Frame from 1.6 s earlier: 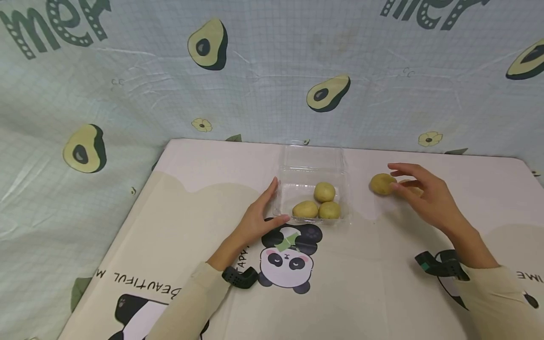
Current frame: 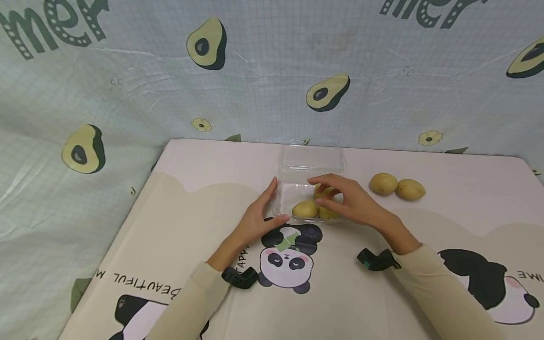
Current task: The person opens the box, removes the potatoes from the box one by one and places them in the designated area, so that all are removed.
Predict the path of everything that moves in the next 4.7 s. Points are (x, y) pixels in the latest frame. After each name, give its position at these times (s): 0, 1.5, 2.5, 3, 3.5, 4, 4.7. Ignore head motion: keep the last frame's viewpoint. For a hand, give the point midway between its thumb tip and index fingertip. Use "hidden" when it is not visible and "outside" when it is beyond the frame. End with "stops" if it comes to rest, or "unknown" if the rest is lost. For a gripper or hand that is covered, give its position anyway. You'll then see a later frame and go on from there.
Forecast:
oblong yellow potato: (305, 210) (302, 207) (301, 206) (302, 204) (304, 195) (316, 189) (337, 187)
right hand: (309, 194) (299, 204) (296, 206) (297, 203) (300, 196) (311, 190) (334, 190)

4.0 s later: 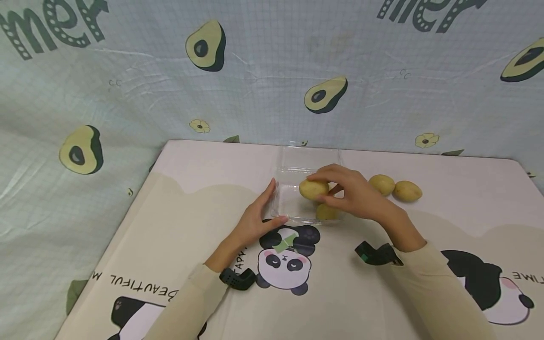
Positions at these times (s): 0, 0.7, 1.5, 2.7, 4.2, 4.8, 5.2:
oblong yellow potato: (314, 190) (335, 188) (374, 187) (425, 184) (442, 192) (438, 197) (436, 198)
right hand: (309, 191) (332, 191) (372, 191) (424, 185) (441, 191) (436, 197) (434, 197)

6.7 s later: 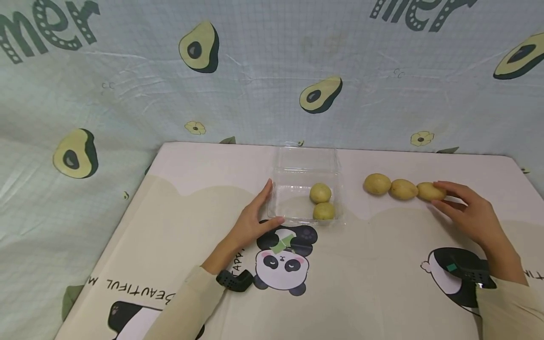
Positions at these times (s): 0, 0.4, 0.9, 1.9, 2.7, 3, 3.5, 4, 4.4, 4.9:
right hand: (431, 193) (431, 192) (439, 184) (379, 177) (333, 192) (322, 198) (314, 201) (315, 203) (315, 205) (307, 210)

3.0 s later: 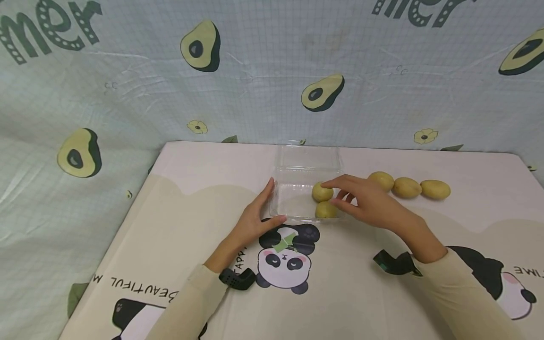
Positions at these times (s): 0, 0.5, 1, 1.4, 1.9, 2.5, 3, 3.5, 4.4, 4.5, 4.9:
roundish yellow potato: (326, 210) (326, 210) (325, 209) (324, 209) (320, 209) (311, 208) (305, 207) (303, 206) (301, 202) stops
right hand: (324, 196) (316, 199) (318, 201) (317, 204) (309, 208) (305, 205) (299, 206) (296, 207) (293, 204) stops

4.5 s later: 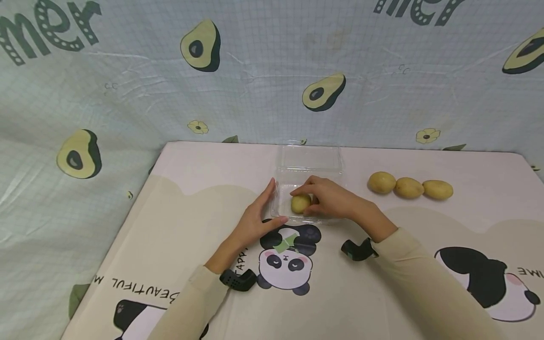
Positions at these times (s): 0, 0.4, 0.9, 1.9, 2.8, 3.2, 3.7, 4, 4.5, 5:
roundish yellow potato: (302, 203) (301, 203) (301, 199) (309, 185) (348, 180) (365, 181) (381, 184) (386, 189) (388, 197) (387, 203)
right hand: (294, 205) (293, 205) (293, 200) (302, 188) (342, 181) (359, 183) (374, 185) (379, 189) (381, 197) (381, 203)

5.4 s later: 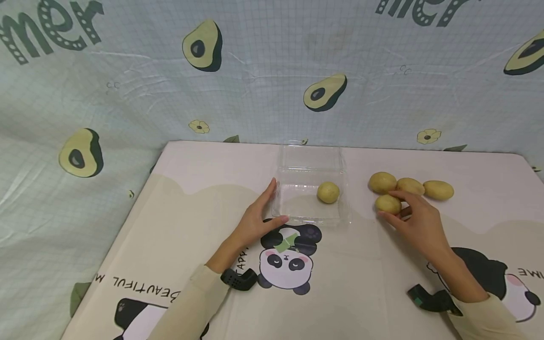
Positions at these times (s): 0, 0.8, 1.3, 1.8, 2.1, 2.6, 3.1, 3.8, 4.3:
right hand: (382, 205) (382, 206) (383, 205) (383, 206) (384, 205) (388, 201) (386, 200) (374, 193) (353, 186)

